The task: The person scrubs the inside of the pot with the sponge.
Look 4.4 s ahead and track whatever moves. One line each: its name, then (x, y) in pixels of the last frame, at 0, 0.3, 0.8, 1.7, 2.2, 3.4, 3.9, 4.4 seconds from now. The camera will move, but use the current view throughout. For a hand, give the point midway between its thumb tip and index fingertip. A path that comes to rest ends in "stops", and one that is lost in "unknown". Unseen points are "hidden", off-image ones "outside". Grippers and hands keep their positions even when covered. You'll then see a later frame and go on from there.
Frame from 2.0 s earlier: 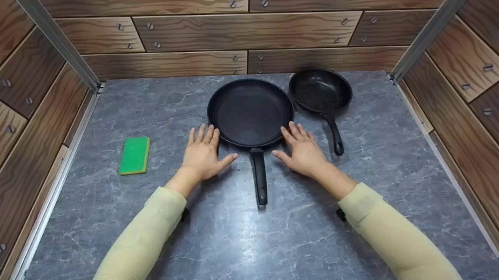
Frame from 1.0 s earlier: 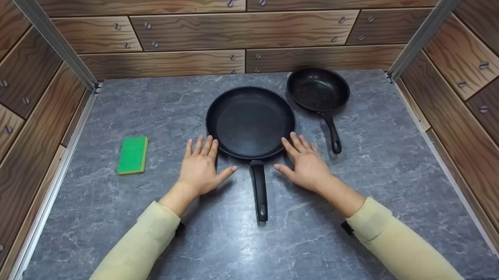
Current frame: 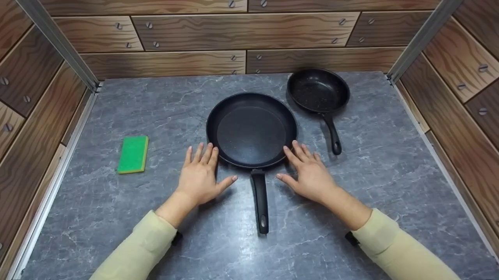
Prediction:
green and yellow sponge: (133, 155) (133, 155) (133, 155) (134, 152) (135, 153) (190, 130) (223, 141) (230, 150)
right hand: (288, 164) (288, 160) (284, 169) (270, 179) stops

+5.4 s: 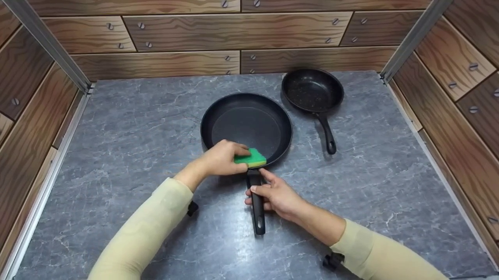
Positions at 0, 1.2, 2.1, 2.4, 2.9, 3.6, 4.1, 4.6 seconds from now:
green and yellow sponge: (249, 159) (269, 150) (274, 146) (277, 141) (279, 132) (278, 127) (275, 123) (272, 119)
left hand: (256, 163) (279, 152) (281, 150) (283, 146) (285, 137) (284, 135) (282, 134) (279, 129)

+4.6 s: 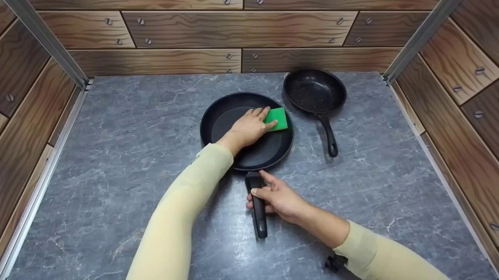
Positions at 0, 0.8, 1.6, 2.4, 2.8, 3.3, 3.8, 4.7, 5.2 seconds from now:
green and yellow sponge: (273, 120) (268, 114) (262, 110) (250, 104) (244, 103) (236, 102) (234, 102) (225, 104) (221, 105)
left hand: (280, 130) (275, 124) (269, 120) (257, 114) (251, 112) (243, 112) (240, 114) (232, 116) (225, 119)

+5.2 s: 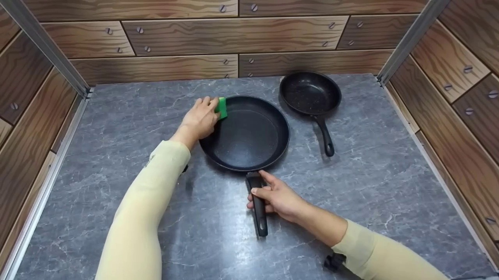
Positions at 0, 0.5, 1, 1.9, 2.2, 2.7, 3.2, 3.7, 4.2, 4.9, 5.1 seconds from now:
green and yellow sponge: (219, 109) (215, 112) (211, 116) (207, 125) (206, 127) (207, 133) (209, 140) (213, 147) (221, 155) (230, 159) (235, 160)
left hand: (224, 122) (219, 125) (214, 131) (213, 138) (214, 141) (216, 145) (218, 150) (222, 156) (230, 162) (239, 165) (243, 166)

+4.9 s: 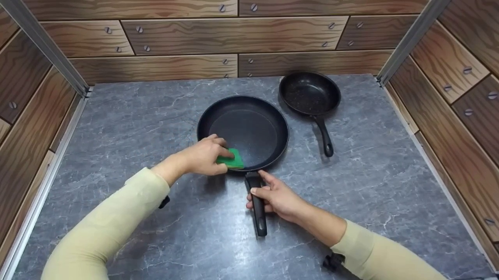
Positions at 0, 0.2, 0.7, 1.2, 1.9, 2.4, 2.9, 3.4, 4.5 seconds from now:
green and yellow sponge: (229, 159) (234, 160) (242, 160) (251, 159) (257, 155) (260, 151) (263, 147) (265, 142) (265, 131)
left hand: (238, 165) (242, 166) (249, 167) (257, 166) (262, 162) (265, 158) (268, 155) (271, 149) (271, 139)

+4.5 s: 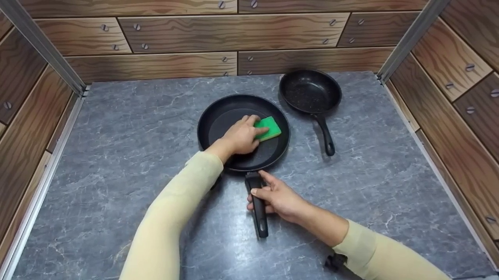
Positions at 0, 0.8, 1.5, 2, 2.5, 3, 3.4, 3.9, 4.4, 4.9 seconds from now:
green and yellow sponge: (265, 130) (258, 120) (248, 116) (240, 114) (232, 115) (228, 118) (227, 122) (228, 130) (231, 139) (238, 148)
left hand: (272, 138) (266, 129) (258, 125) (250, 124) (242, 125) (237, 128) (236, 132) (237, 140) (239, 149) (245, 158)

